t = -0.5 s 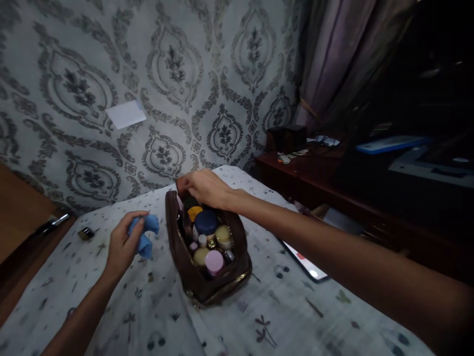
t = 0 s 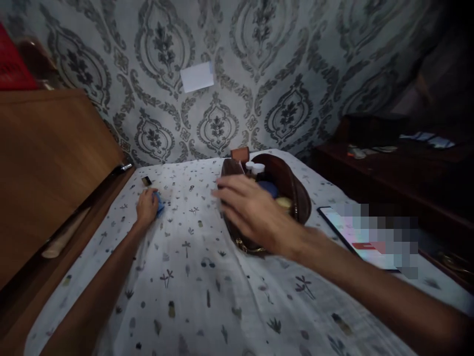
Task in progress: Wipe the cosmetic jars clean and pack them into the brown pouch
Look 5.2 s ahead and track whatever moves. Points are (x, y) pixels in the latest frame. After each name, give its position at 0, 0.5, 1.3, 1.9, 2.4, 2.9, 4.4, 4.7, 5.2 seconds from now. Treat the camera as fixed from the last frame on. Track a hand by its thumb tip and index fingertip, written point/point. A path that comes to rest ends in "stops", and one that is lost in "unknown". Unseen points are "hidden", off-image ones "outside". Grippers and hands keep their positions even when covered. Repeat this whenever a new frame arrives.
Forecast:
blue cloth: (159, 205) (163, 204) (171, 203) (182, 230) (185, 231) (185, 234) (186, 244) (186, 239) (183, 235)
small amber jar with black lid: (147, 182) (147, 182) (147, 182) (198, 232) (205, 229) (204, 227) (189, 235) (188, 231) (187, 227)
right hand: (223, 205)/(211, 200) (190, 243)/(183, 239) (193, 240)/(186, 239) (186, 243)/(191, 234) (193, 245)/(195, 218) (193, 244)/(196, 219) (192, 251)/(190, 240) (188, 252)/(191, 234) (184, 247)/(195, 230)

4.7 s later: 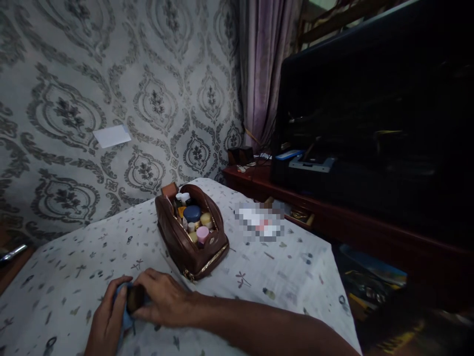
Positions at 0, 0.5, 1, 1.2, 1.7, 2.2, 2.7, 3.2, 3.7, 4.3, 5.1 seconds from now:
blue cloth: (125, 307) (122, 302) (120, 304) (117, 307) (112, 299) (119, 306) (105, 317) (113, 321) (114, 326) (103, 316) (113, 271)
small amber jar with black lid: (135, 298) (133, 292) (131, 307) (129, 305) (128, 299) (133, 293) (132, 306) (134, 294) (133, 297) (130, 293) (146, 255)
left hand: (124, 286)/(127, 281) (121, 294)/(122, 283) (121, 293)/(123, 285) (117, 293)/(120, 288) (105, 286)/(110, 279) (132, 298)/(131, 282) (114, 297)/(122, 287) (116, 285)/(128, 281) (113, 286)/(127, 290) (119, 272)/(118, 289) (121, 278)/(122, 267)
right hand: (130, 321)/(130, 293) (119, 316)/(135, 286) (123, 299)/(136, 298) (124, 317)/(136, 302) (124, 321)/(132, 291) (129, 284)/(134, 297) (127, 299)/(130, 305) (120, 316)/(131, 287) (120, 317)/(130, 292) (121, 312)/(129, 289) (133, 266)/(151, 247)

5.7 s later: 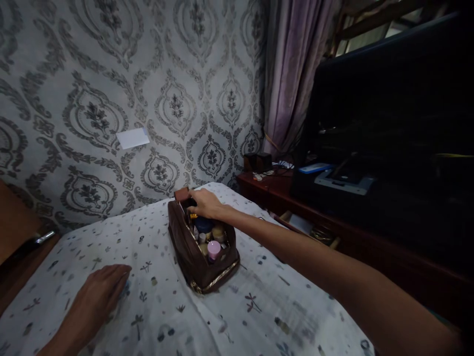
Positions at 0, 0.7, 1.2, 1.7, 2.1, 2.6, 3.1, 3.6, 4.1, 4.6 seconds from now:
blue cloth: (119, 280) (112, 286) stops
left hand: (126, 276)/(130, 271) (169, 212)/(168, 203) (202, 241)/(195, 215) (213, 244)/(217, 239) (212, 244)/(216, 236) (170, 195)/(168, 200) unknown
right hand: (189, 208)/(189, 200) (197, 193)/(198, 198) (198, 194)/(196, 198) (203, 212)/(203, 199) (210, 219)/(211, 207) (212, 227)/(214, 213) (212, 230)/(215, 214) (213, 229)/(214, 214) (211, 234)/(215, 213) (216, 236)/(219, 217)

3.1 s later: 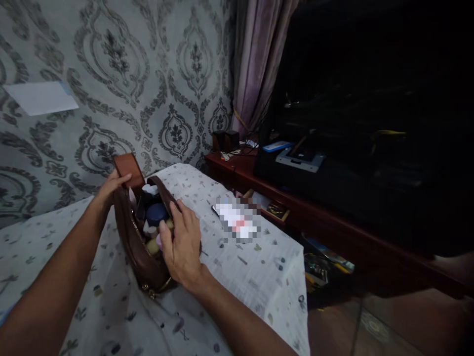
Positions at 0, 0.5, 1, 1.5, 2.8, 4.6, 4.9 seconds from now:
brown leather pouch: (150, 237) (135, 253) (119, 274) (118, 269) (112, 276) (141, 252) (134, 257)
right hand: (163, 224)/(169, 204) (164, 223)/(168, 204) (164, 229)/(169, 202) (168, 232)/(174, 206) (159, 242)/(165, 212) (156, 245)/(159, 218) (156, 243)/(159, 216)

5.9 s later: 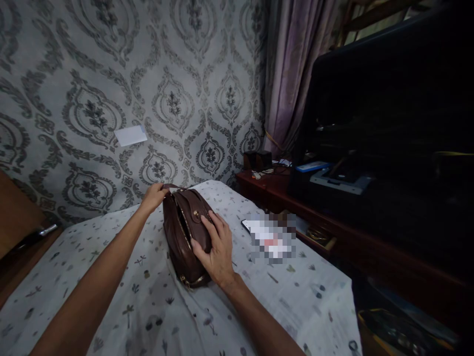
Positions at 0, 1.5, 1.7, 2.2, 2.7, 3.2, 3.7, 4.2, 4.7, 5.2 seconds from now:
left hand: (170, 190)/(170, 192) (176, 194)/(179, 186) (177, 204)/(180, 191) (170, 204)/(177, 194) (172, 202)/(176, 195) (181, 200)/(176, 196) (177, 214)/(175, 194) (180, 215)/(179, 196) (166, 194)/(164, 192) (170, 193)/(168, 191)
right hand: (197, 238)/(201, 217) (196, 237)/(201, 216) (196, 237)/(201, 215) (197, 238)/(191, 226) (197, 239)/(192, 225) (196, 240)/(193, 221) (196, 239)/(194, 220) (192, 242)/(192, 224) stops

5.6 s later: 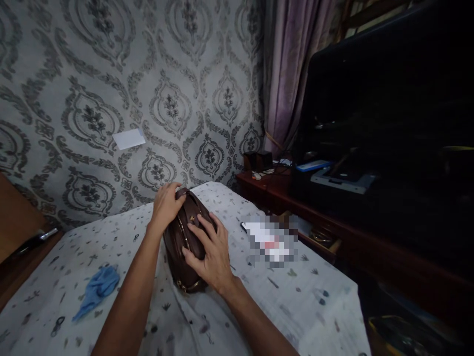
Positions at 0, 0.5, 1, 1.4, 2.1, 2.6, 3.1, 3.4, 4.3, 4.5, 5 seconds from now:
left hand: (184, 195)/(184, 189) (191, 188)/(185, 195) (194, 210)/(199, 210) (186, 242)/(194, 228) (189, 201)/(191, 198) (191, 196)/(190, 196) (189, 190)/(187, 193) (188, 203)/(189, 191) (180, 232)/(187, 221) (177, 231)/(182, 219) (181, 228)/(184, 234)
right hand: (186, 247)/(188, 227) (185, 247)/(187, 228) (184, 247)/(187, 227) (183, 249)/(187, 228) (194, 245)/(188, 229) (193, 244)/(201, 225) (195, 244)/(196, 231) (193, 243)/(199, 224) stops

